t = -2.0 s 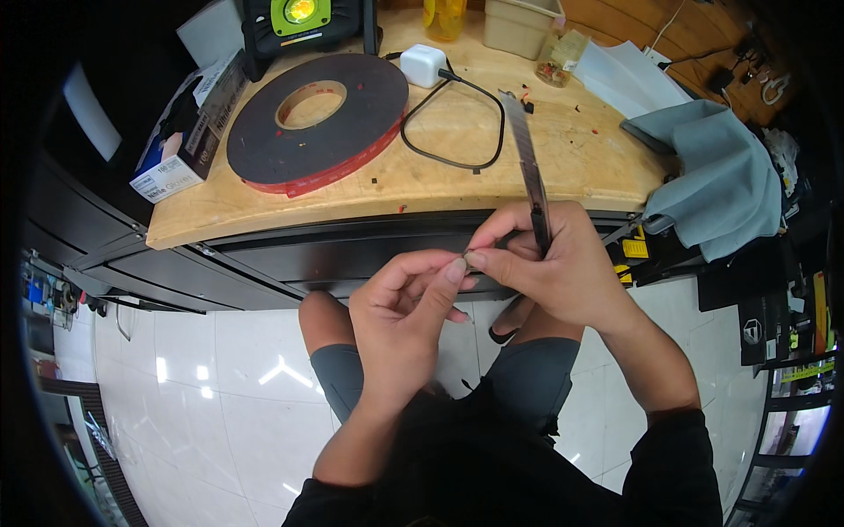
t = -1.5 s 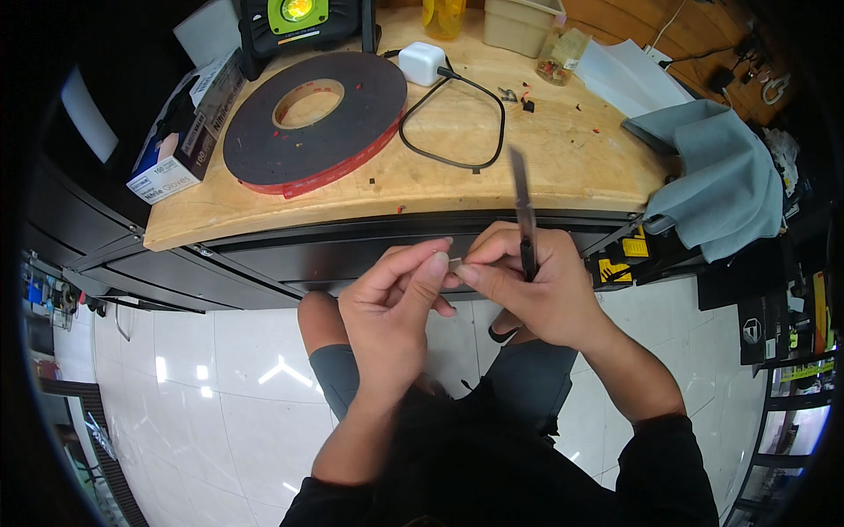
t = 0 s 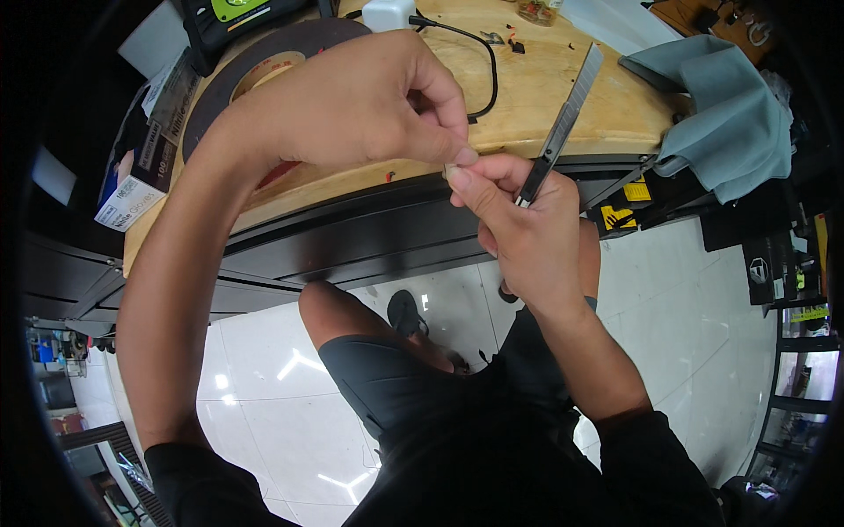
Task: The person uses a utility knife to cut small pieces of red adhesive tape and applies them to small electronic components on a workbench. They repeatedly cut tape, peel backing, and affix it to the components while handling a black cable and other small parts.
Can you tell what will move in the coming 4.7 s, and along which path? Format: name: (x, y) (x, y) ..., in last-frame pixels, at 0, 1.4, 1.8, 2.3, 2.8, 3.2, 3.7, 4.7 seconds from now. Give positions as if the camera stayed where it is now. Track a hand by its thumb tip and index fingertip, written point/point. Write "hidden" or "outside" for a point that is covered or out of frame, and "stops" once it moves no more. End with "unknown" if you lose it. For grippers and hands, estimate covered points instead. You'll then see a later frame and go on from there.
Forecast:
utility knife: (554, 142) (447, 222) (452, 212) (452, 206) (453, 202) (455, 202) (454, 203) (500, 289)
small T-shaped metal piece: (450, 169) (452, 156) (451, 155) (452, 156) (454, 156) (454, 156) (450, 159) (395, 324)
left hand: (456, 163)/(443, 151) (461, 141)/(445, 136) (458, 141)/(445, 134) (463, 146)/(446, 138) (460, 142)/(446, 135) (461, 135)/(447, 131) (462, 143)/(444, 136) (428, 324)/(418, 320)
right hand: (456, 173)/(452, 176) (445, 243)/(444, 220) (446, 228)/(442, 211) (449, 222)/(442, 203) (447, 219)/(440, 202) (449, 217)/(441, 203) (446, 217)/(439, 206) (501, 309)/(487, 287)

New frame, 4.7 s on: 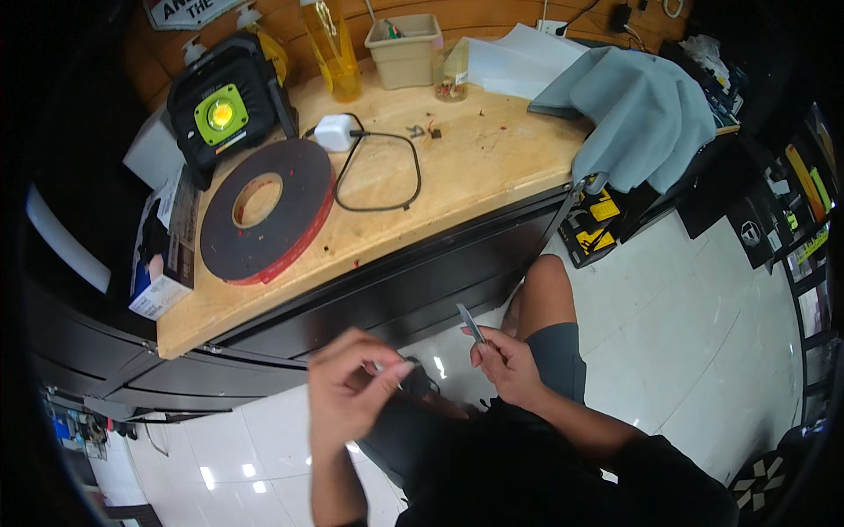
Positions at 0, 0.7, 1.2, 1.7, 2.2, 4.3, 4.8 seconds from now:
utility knife: (476, 332) (482, 361) (493, 328) (490, 356) (511, 340) (506, 331) (493, 337)
small T-shaped metal piece: (382, 368) (444, 375) (436, 372) (453, 383) (454, 384) (451, 372) (445, 376)
left hand: (408, 364)/(398, 362) (429, 374)/(438, 377) (415, 368)/(430, 373) (437, 377)/(445, 376) (441, 382)/(447, 381) (431, 375)/(440, 374) (458, 388)/(453, 378)
right hand: (480, 349)/(465, 333) (455, 374)/(450, 369) (465, 352)/(453, 351) (456, 383)/(449, 368) (488, 362)/(464, 353) (468, 359)/(471, 360) (463, 367)/(460, 365)

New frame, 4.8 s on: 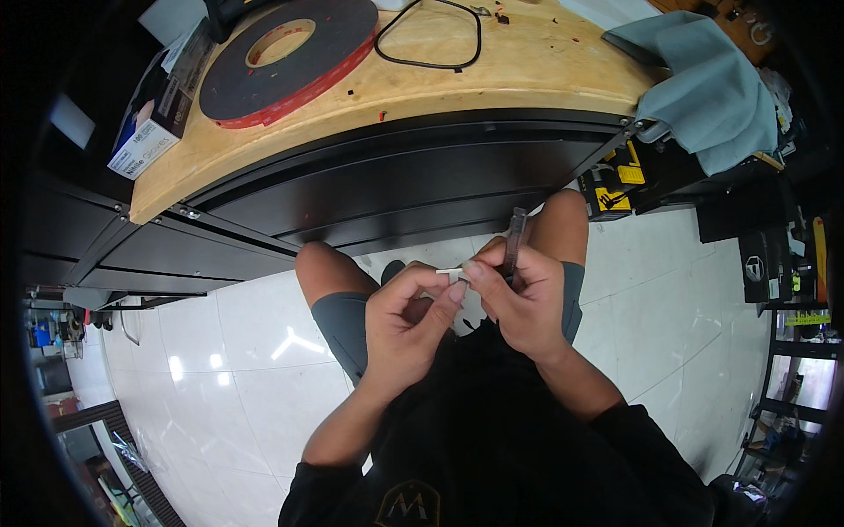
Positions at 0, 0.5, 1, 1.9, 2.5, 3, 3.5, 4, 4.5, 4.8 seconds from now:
utility knife: (513, 245) (514, 236) (506, 245) (538, 187) (473, 153) (364, 114) (354, 124) (343, 122) (342, 121) (349, 157)
small T-shaped metal piece: (452, 274) (461, 274) (454, 264) (409, 77) stops
large roll of red adhesive tape: (287, 55) (287, 55) (287, 55) (287, 55) (288, 60) (297, 65) (297, 70) (300, 68) (294, 70) (292, 62)
left hand: (458, 295)/(456, 282) (432, 276)/(447, 252) (438, 268)/(436, 258) (318, 49)/(319, 48) (285, 151)/(283, 69) (276, 146)/(273, 67) (264, 142)/(271, 72) (271, 152)/(273, 73) (275, 167)/(272, 92) (264, 205)/(252, 128)
right hand: (472, 271)/(468, 268) (475, 266)/(468, 266) (468, 265)/(460, 255) (533, 219)/(528, 180) (495, 178)/(466, 142) (412, 123)/(364, 99) (395, 131)/(357, 108) (390, 123)/(347, 106) (387, 126)/(346, 107) (389, 177)/(352, 149)

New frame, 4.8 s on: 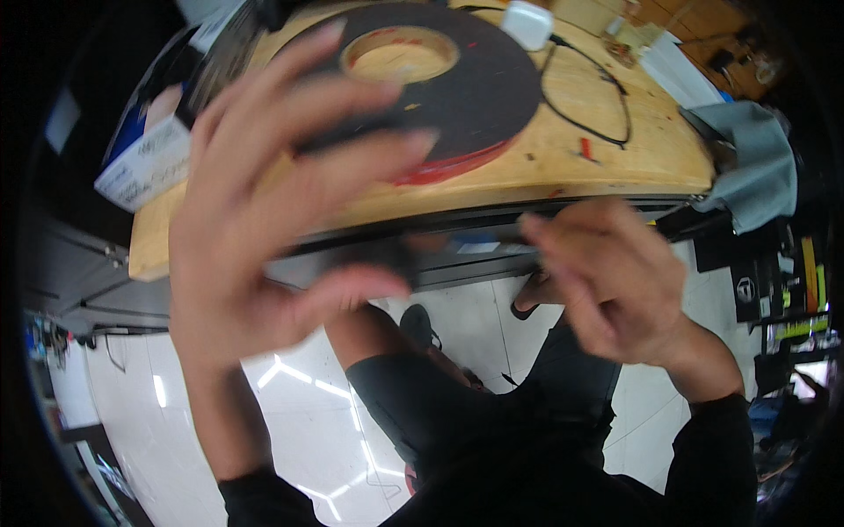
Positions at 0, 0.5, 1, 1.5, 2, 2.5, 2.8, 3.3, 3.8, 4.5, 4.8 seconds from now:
utility knife: (508, 241) (500, 367) (572, 332) (564, 362) (611, 283) (678, 85) (666, 98) (656, 91) (648, 91) stops
large roll of red adhesive tape: (402, 82) (402, 82) (402, 82) (402, 82) (394, 77) (394, 83) (384, 87) (381, 89) (383, 86) (388, 84) (392, 83)
left hand: (390, 305)/(384, 181) (431, 379)/(398, 371) (408, 396)/(368, 397) (381, 299)/(335, 203) (335, 56)/(338, 24) (337, 72)/(337, 55) (326, 80)/(320, 66) (322, 82)/(321, 64) (330, 83)/(326, 63) (337, 81)/(333, 60) (333, 79)/(333, 58)
right hand: (552, 271)/(531, 239) (554, 369)/(548, 339) (601, 343)/(599, 323) (588, 367)/(590, 346) (651, 297)/(642, 264) (679, 96)/(670, 63) (663, 98)/(651, 76) (658, 99)/(650, 77) (653, 102)/(644, 80) stops

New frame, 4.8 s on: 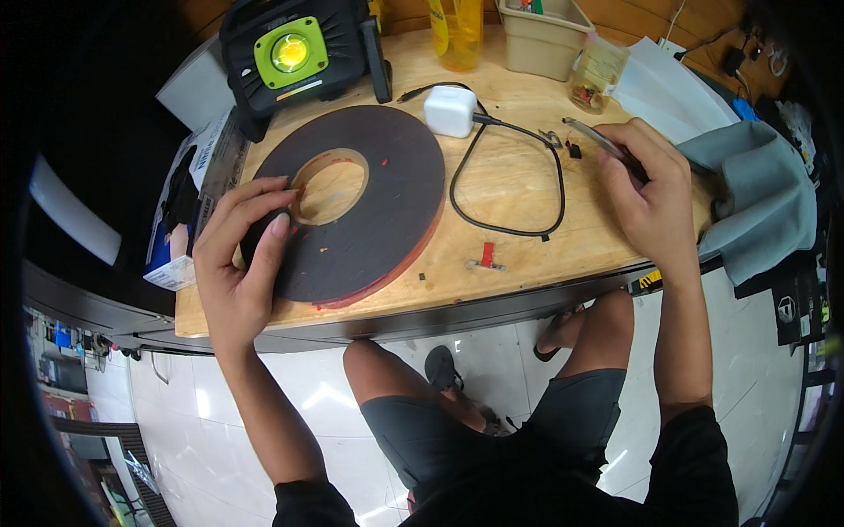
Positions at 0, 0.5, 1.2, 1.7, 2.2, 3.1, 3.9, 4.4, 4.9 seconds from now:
utility knife: (607, 144) (650, 115) (414, 309) (412, 292) (408, 290) (412, 296) (433, 291) (420, 295) (358, 303)
left hand: (286, 222)/(288, 197) (295, 250)/(292, 210) (350, 315)/(313, 228) (348, 308)/(316, 226) (344, 300)/(317, 227) (341, 299)/(319, 228) (352, 303)/(318, 227) (344, 305)/(313, 229) (327, 290)/(300, 227)
right hand: (614, 156)/(603, 138) (638, 139)/(636, 126) (467, 320)/(418, 293) (465, 306)/(412, 284) (460, 307)/(412, 283) (463, 322)/(423, 292) (482, 319)/(446, 286) (477, 324)/(436, 295) (449, 325)/(374, 282)

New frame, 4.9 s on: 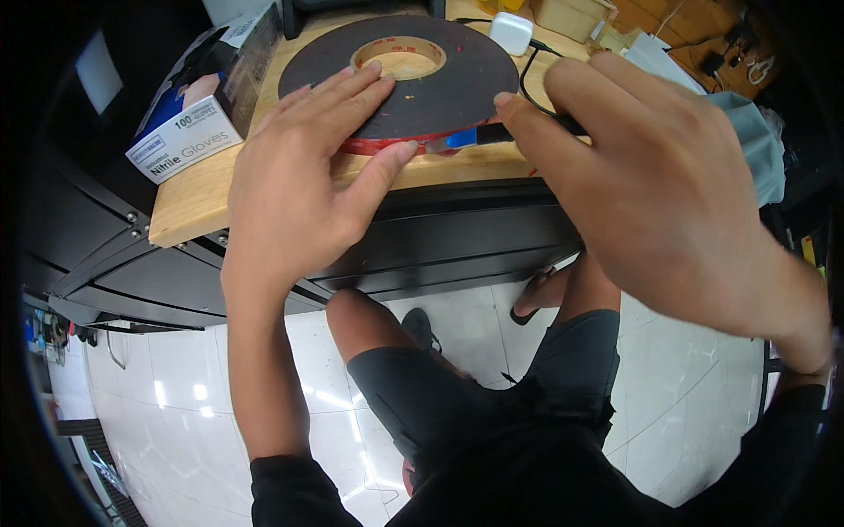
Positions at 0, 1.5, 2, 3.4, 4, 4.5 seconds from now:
utility knife: (485, 134) (452, 121) (455, 120) (559, 177) (612, 193) (663, 172)
small cut strip of red tape: hidden (426, 146) (437, 141) (523, 223) (593, 197) (626, 186)
left hand: (406, 149)/(384, 80) (395, 154)/(389, 141) (407, 157)/(409, 143) (506, 240)/(472, 214) (562, 251)/(591, 232) (557, 159)/(556, 136)
right hand: (583, 163)/(531, 100) (461, 151)/(470, 129) (458, 152)/(473, 130) (548, 221)/(528, 205) (600, 238)/(592, 238) (636, 192)/(632, 198)

